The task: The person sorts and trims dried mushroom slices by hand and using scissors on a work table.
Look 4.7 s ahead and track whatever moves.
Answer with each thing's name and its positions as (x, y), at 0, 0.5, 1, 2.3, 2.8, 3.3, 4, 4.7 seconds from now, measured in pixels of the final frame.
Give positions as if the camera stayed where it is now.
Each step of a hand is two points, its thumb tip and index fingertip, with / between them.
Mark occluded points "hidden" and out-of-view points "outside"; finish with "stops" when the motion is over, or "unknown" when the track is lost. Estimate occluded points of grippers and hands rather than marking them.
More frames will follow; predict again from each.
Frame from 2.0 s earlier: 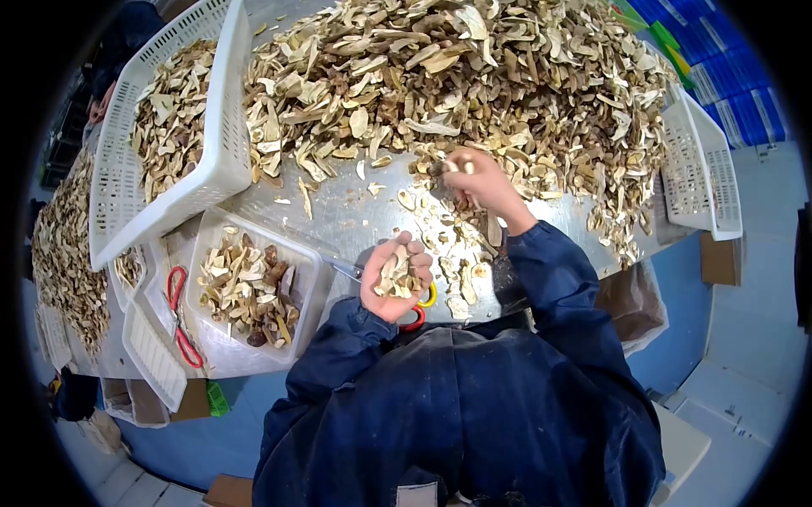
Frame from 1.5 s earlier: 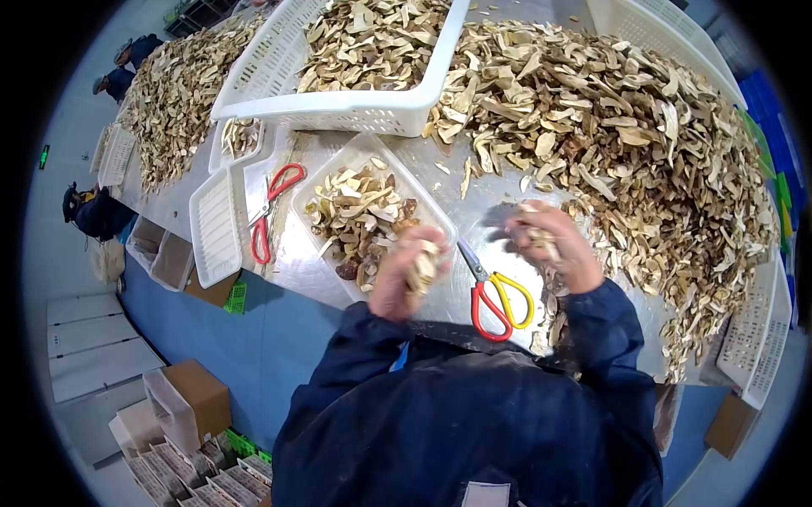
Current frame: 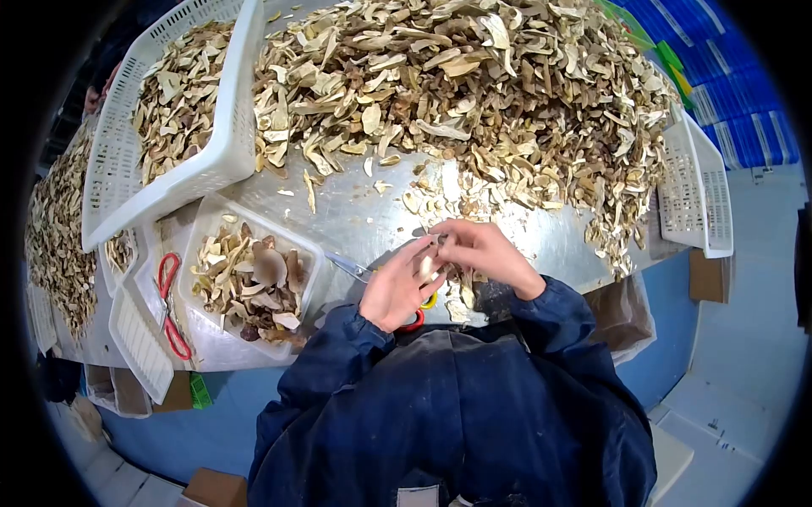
left hand: (409, 249)/(430, 239) (347, 356)/(359, 362) (272, 332)/(275, 313) (462, 242)/(462, 244) (459, 239)/(463, 224) (471, 245)/(472, 241) (447, 245)/(447, 250) (442, 243)/(451, 242)
right hand: (447, 251)/(436, 237) (465, 199)/(458, 191) (427, 179)/(432, 181) (476, 266)/(474, 273) (530, 207)/(534, 202) (481, 258)/(480, 258) (506, 202)/(515, 200) (562, 193)/(555, 194)

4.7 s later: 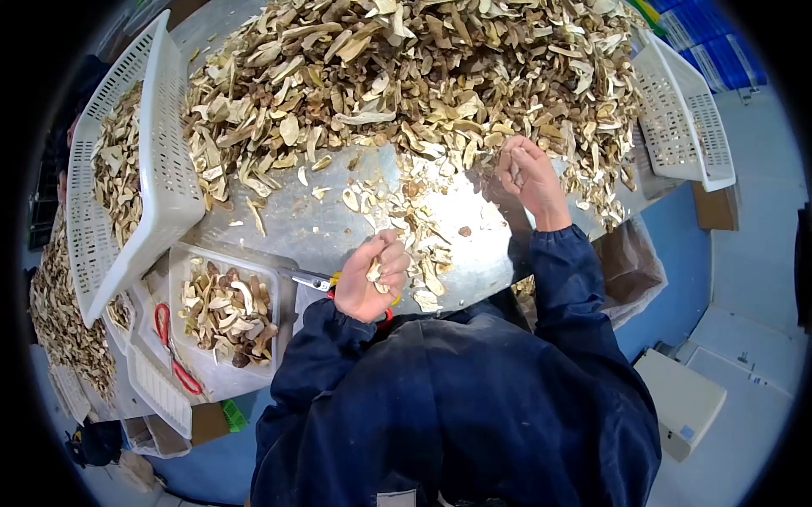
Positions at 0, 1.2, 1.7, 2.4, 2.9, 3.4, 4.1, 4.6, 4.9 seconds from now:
handful of dried mushroom slices: (377, 274) (409, 272) (408, 279) (410, 283) (412, 282) (421, 273) (424, 261) (208, 336) hidden
left hand: (380, 240)/(387, 238) (403, 237)/(415, 236) (410, 250)/(413, 245) (407, 244)/(417, 246) (414, 245)/(422, 246) (410, 237)/(432, 229) (414, 230)/(435, 222) (181, 336)/(181, 312) (205, 303)/(181, 288)
right hand: (512, 150)/(504, 153) (450, 241)/(440, 230) (503, 155)/(497, 154) (477, 138)/(477, 131) (478, 146)/(479, 142) (509, 161)/(498, 157) (458, 204)/(458, 193) (468, 163)/(472, 164) (434, 208)/(426, 203)

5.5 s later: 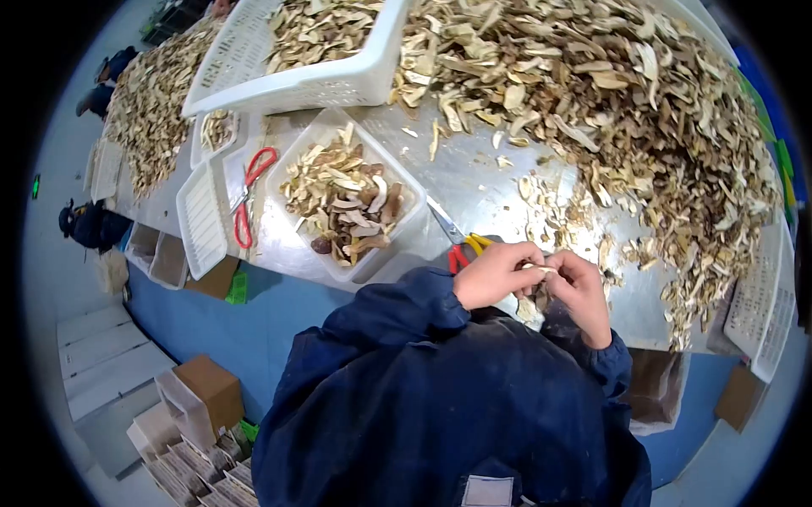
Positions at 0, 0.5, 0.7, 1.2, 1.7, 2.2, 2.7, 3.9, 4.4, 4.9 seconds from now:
handful of dried mushroom slices: hidden hidden hidden (551, 270) (550, 258) (550, 247) (541, 246) (535, 249) (543, 248) (541, 253)
left hand: (543, 274)/(539, 274) (551, 273)/(550, 282) (566, 273)/(557, 285) (562, 259)/(561, 266) (554, 232)/(573, 229) (555, 210)/(574, 212) (551, 219)/(560, 220) (554, 226)/(559, 225) stops
right hand: (545, 274)/(547, 276) (562, 301)/(570, 282) (535, 279)/(550, 251) (610, 280)/(611, 277) (629, 231)/(637, 223) (600, 241)/(597, 234) (592, 199)/(601, 198) (597, 194)/(600, 200) (575, 244)/(569, 245) (577, 248)/(576, 253)

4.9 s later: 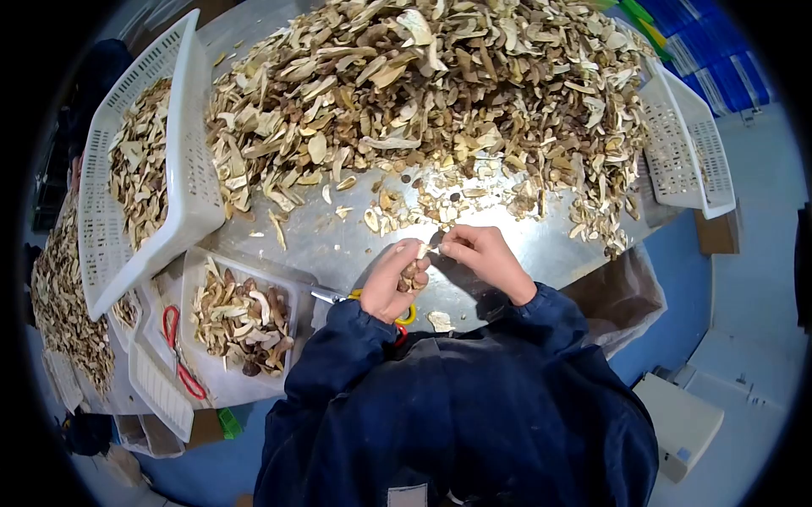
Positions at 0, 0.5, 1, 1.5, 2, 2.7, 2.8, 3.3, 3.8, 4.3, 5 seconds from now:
handful of dried mushroom slices: (414, 275) (406, 286) (403, 275) (401, 275) (405, 279) (415, 273) (417, 276) (416, 280) (422, 280) (433, 294) (424, 298)
left hand: (412, 244)/(419, 243) (405, 251)/(406, 263) (399, 244)/(414, 221) (393, 245)/(407, 223) (396, 254)/(402, 245) (399, 243)/(415, 231) (401, 247)/(414, 237) (408, 249)/(417, 242) (414, 247)/(434, 238) (423, 262)/(438, 257) (417, 269)/(432, 263)
right hand: (443, 250)/(447, 254) (459, 204)/(462, 208) (460, 221)/(457, 221) (457, 176)/(464, 186) (455, 166)/(462, 162) (449, 213)/(452, 210) (457, 184)/(466, 184) (467, 154)/(476, 146) (469, 205)/(467, 195) (490, 208)/(493, 204) (459, 267)/(454, 257)

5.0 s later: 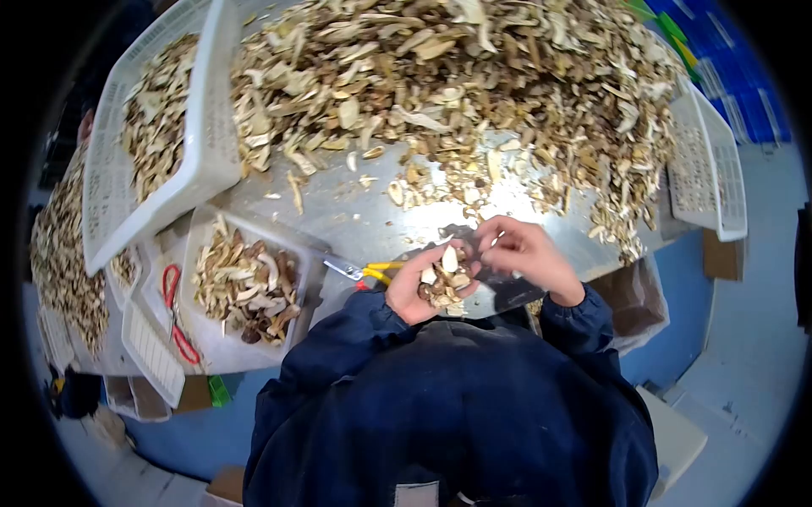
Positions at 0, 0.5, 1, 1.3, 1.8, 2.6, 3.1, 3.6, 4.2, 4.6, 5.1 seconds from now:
handful of dried mushroom slices: (444, 279) (209, 306) hidden hidden hidden hidden hidden hidden hidden hidden hidden
handful of dried mushroom slices: hidden hidden hidden hidden hidden hidden (409, 264) (422, 269) (409, 274) (400, 277) (442, 248)
yellowish dried mushroom slice: hidden hidden hidden hidden hidden hidden hidden (470, 207) (451, 239) hidden hidden
left hand: (440, 248)/(457, 243) (180, 306)/(183, 284) (161, 263)/(178, 241) (237, 281)/(247, 239) (369, 239)/(380, 219) (369, 247)/(391, 238) (409, 237)/(424, 229) (434, 243)/(447, 222) (448, 245)/(447, 230) (414, 239)/(426, 241) (431, 219)/(451, 209)
right hand: (486, 250)/(482, 240) (507, 194)/(500, 184) (514, 194)/(506, 184) (434, 196)/(431, 190) (419, 188)/(421, 182) (447, 159)/(444, 151) (466, 177)/(465, 163) (483, 202)/(473, 196) (459, 252)/(456, 247) (504, 235)/(501, 231) (490, 208)/(494, 205)

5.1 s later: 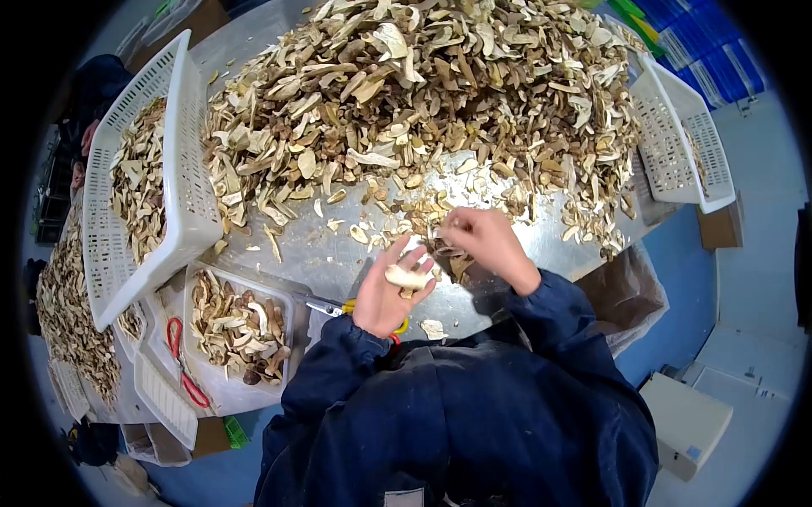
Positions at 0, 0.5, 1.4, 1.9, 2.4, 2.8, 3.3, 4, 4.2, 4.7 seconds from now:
handful of dried mushroom slices: (406, 279) (391, 288) (372, 295) (362, 303) (380, 297) (405, 274) (415, 275) (416, 275) (417, 276) (424, 277)
left hand: (389, 253)/(410, 240) (387, 253)/(402, 239) (368, 268)/(380, 261) (356, 279)/(366, 280) (381, 268)/(388, 267) (399, 249)/(413, 238) (410, 247)/(420, 241) (409, 250)/(421, 238) (411, 247)/(428, 233) (419, 250)/(431, 242)
right hand: (446, 233)/(451, 229) (422, 231)/(417, 221) (414, 186)/(413, 183) (349, 245)/(345, 238) (532, 247)/(537, 248) (492, 173)/(501, 173) (468, 183)/(483, 181) (461, 192)/(460, 183) (464, 202)/(472, 194) (482, 204)/(489, 196)

